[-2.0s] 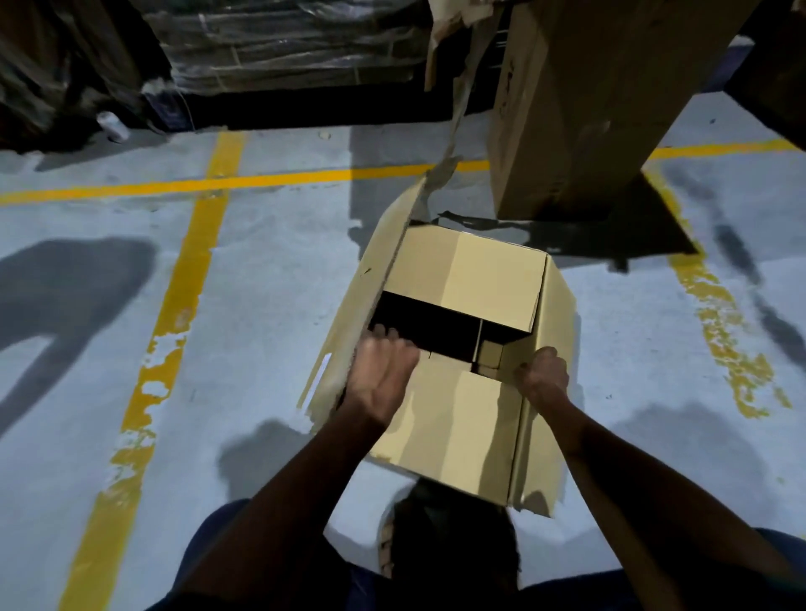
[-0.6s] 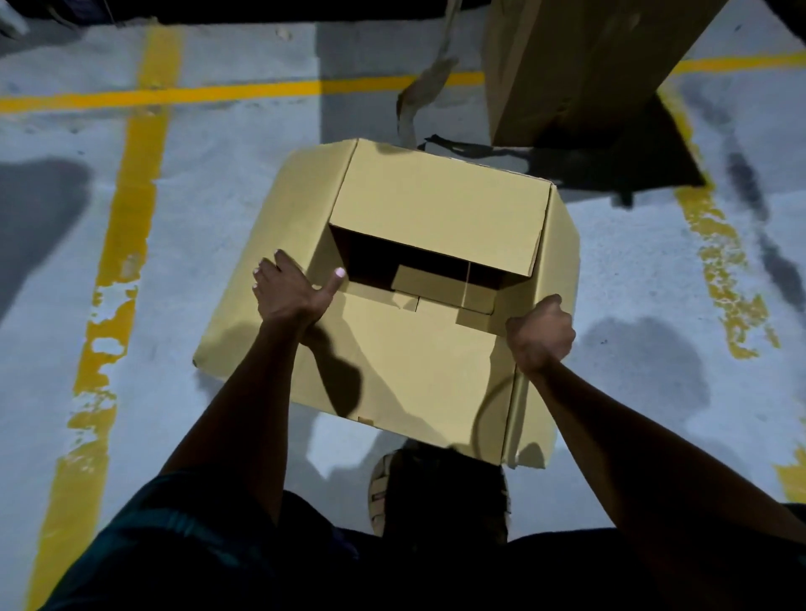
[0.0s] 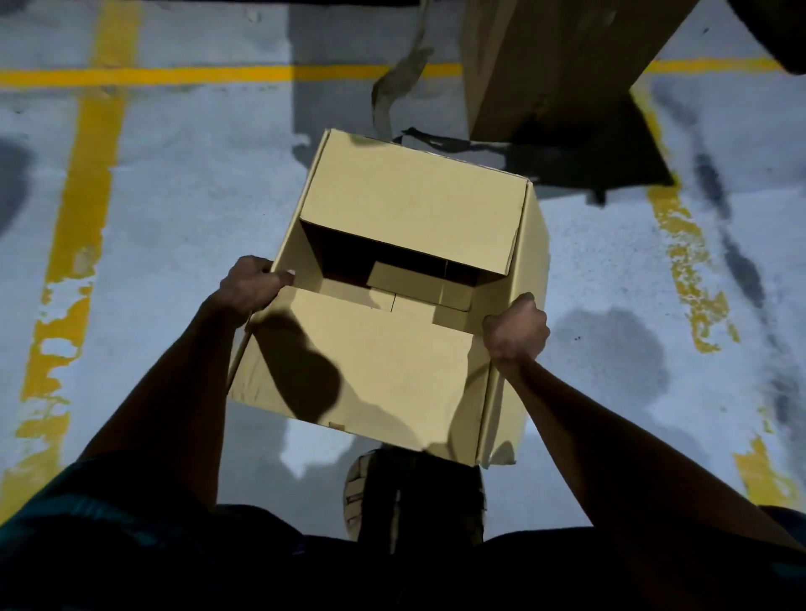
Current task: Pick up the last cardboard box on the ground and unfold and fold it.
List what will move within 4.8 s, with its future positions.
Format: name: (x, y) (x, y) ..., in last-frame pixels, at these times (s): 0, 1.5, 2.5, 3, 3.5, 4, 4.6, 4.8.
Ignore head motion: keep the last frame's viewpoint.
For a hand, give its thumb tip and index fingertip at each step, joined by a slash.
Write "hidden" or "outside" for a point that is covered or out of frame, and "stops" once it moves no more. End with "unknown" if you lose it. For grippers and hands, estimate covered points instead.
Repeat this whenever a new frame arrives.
tan cardboard box: (393, 302) (373, 368) (382, 339) (379, 320) (380, 328) (376, 336) (401, 327) (402, 324)
left hand: (298, 273)/(284, 288) (342, 548)/(364, 426) (340, 518)/(355, 430) (356, 444)/(365, 422) (357, 454)/(363, 431) (451, 491)/(413, 438) (422, 318)/(401, 303) (417, 306)/(395, 294)
right hand: (501, 324)/(518, 310) (400, 590)/(415, 443) (397, 524)/(414, 447) (407, 462)/(414, 443) (405, 470)/(410, 451) (448, 332)/(458, 318) (482, 270)/(489, 270) (478, 259)/(482, 267)

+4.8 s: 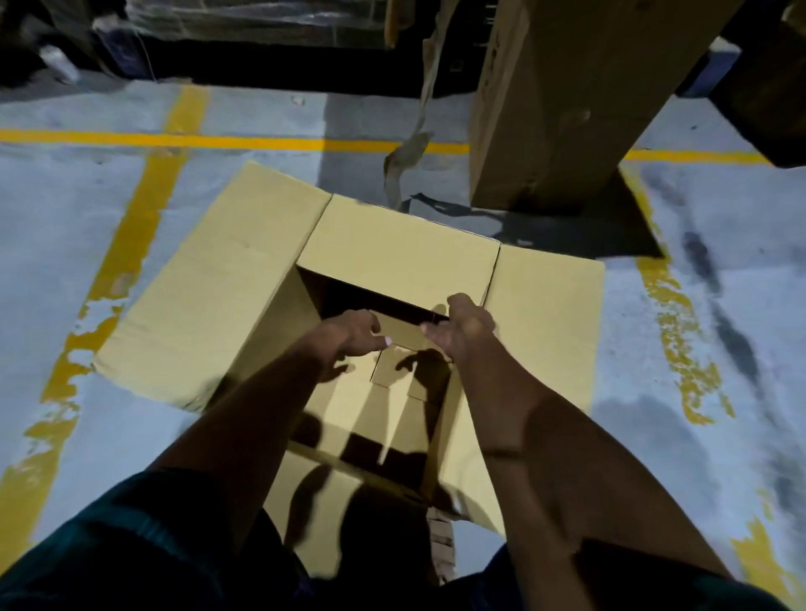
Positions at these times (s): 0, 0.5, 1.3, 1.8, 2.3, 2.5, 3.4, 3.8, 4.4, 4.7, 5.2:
tan cardboard box: (375, 355) (383, 342) (390, 335) (390, 337) (376, 342) (376, 342) (377, 344) (377, 339) (391, 319) (396, 334) (396, 351)
left hand: (394, 342)/(378, 331) (412, 302)/(405, 279) (420, 237)/(420, 183) (426, 247)/(419, 210) (364, 318)/(362, 259) (347, 330)/(332, 277) (334, 341)/(331, 297) (338, 338)/(335, 293) (292, 312)/(274, 250) (273, 327)/(204, 287) (255, 329)/(232, 332)
right hand: (450, 304)/(457, 312) (469, 193)/(474, 219) (447, 238)/(468, 208) (449, 235)/(463, 230) (409, 290)/(428, 255) (382, 300)/(399, 269) (459, 371)/(504, 314) (467, 356)/(474, 356) (509, 339)/(517, 349) (540, 354)/(544, 358) (550, 376)/(559, 379)

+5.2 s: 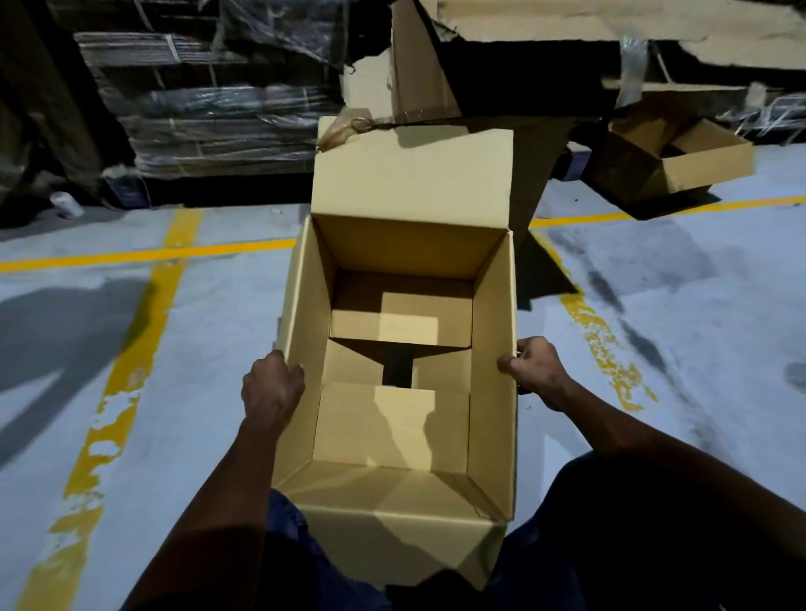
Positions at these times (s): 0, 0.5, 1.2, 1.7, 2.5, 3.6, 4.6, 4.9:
tan cardboard box: (401, 365) (401, 377) (422, 350) (425, 336) (438, 352) (436, 318) (434, 337) (430, 334)
left hand: (302, 365)/(283, 371) (305, 377)/(297, 385) (317, 341)/(302, 353) (317, 334)/(303, 335) (344, 346)/(330, 324) (288, 349)/(278, 312) (301, 347)/(291, 318) (297, 354)/(287, 329)
right hand: (502, 364)/(509, 366) (497, 383)/(520, 360) (388, 397)/(384, 356) (348, 415)/(362, 375) (336, 412)/(350, 391) (346, 418)/(376, 386) (384, 349)/(391, 319) (397, 365)/(414, 325)

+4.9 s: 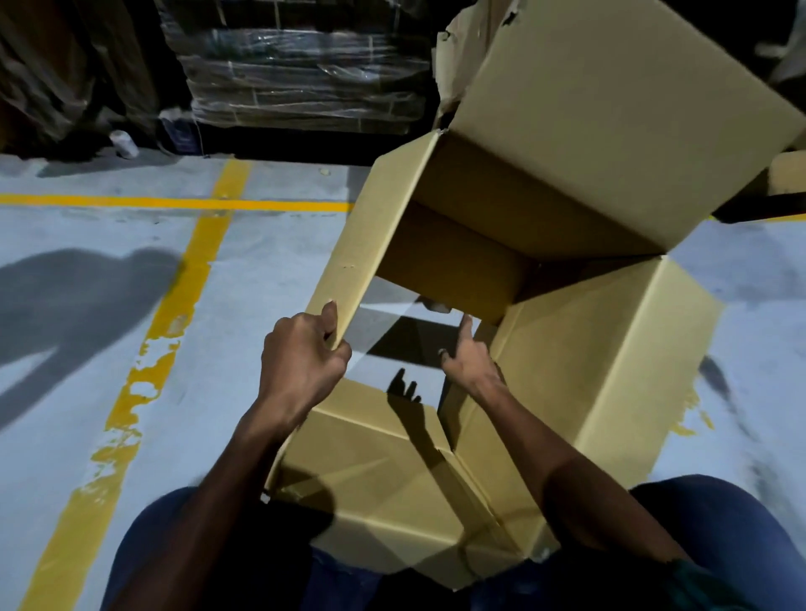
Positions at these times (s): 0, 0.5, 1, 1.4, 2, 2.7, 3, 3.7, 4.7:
tan cardboard box: (491, 334) (474, 341) (479, 348) (489, 333) (500, 342) (466, 356) (492, 394) (506, 410) (499, 432)
left hand: (343, 336)/(335, 307) (325, 351)/(314, 347) (341, 359)/(328, 336) (350, 336)/(339, 311) (364, 339)/(358, 302) (322, 367)/(317, 354) (351, 393)/(357, 374) (382, 413)/(392, 383) (402, 408)/(357, 380)
right hand: (439, 355)/(463, 314) (516, 357)/(528, 337) (472, 375)/(486, 334) (441, 318)/(448, 295) (434, 315)/(441, 312) (525, 387)/(548, 359) (568, 433)/(620, 431) (552, 414)/(606, 419) (600, 461)/(621, 506)

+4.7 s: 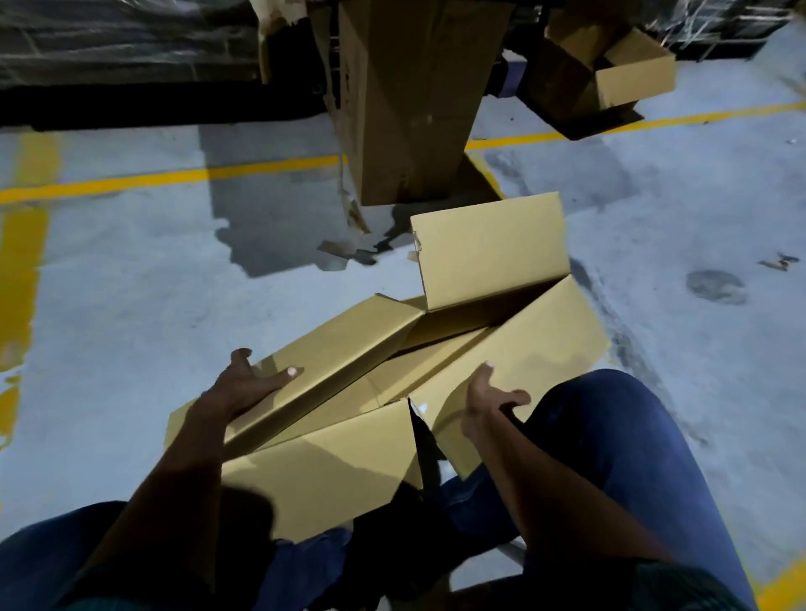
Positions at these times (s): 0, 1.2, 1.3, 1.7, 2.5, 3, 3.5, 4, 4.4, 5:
tan cardboard box: (403, 365) (372, 341) (369, 338) (376, 358) (373, 339) (360, 325) (383, 312) (393, 316) (393, 336) (379, 354)
left hand: (301, 370)/(252, 356) (275, 331)/(218, 307) (272, 326)/(209, 301) (289, 333)/(270, 318) (258, 388)/(283, 360) (328, 398)/(306, 308) (331, 446)/(358, 356) (291, 406)/(376, 349) (295, 393)/(345, 323) (323, 394)/(326, 366)

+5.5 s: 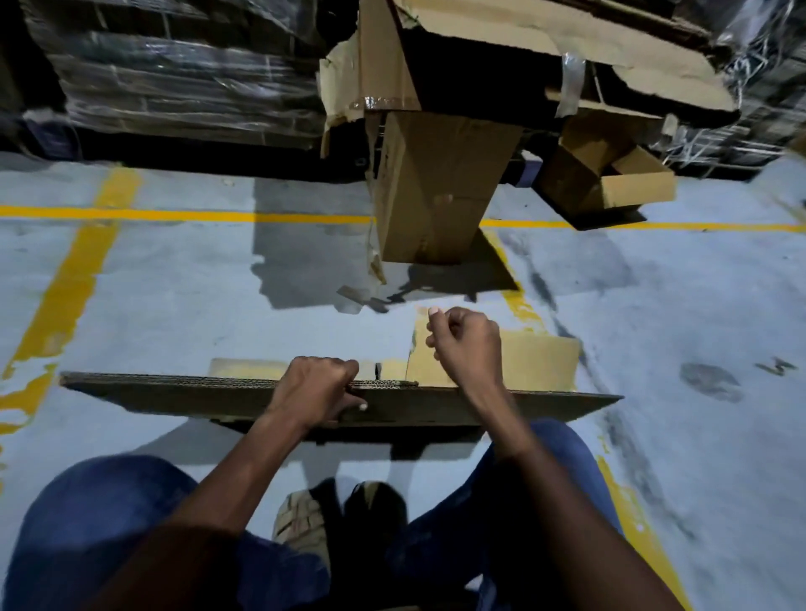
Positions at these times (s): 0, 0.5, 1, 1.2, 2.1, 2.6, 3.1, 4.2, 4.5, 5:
tan cardboard box: (365, 397) (357, 414) (360, 376) (362, 377) (376, 320) outside hidden outside outside outside
left hand: (359, 409)/(338, 384) (365, 414)/(339, 392) (356, 386)/(334, 367) (357, 391)/(325, 365) (353, 322)/(339, 311) outside unknown
right hand: (436, 308)/(432, 338) (390, 388)/(401, 372) (410, 367)/(409, 356) (412, 361)/(409, 340) (424, 318)/(440, 313) outside unknown

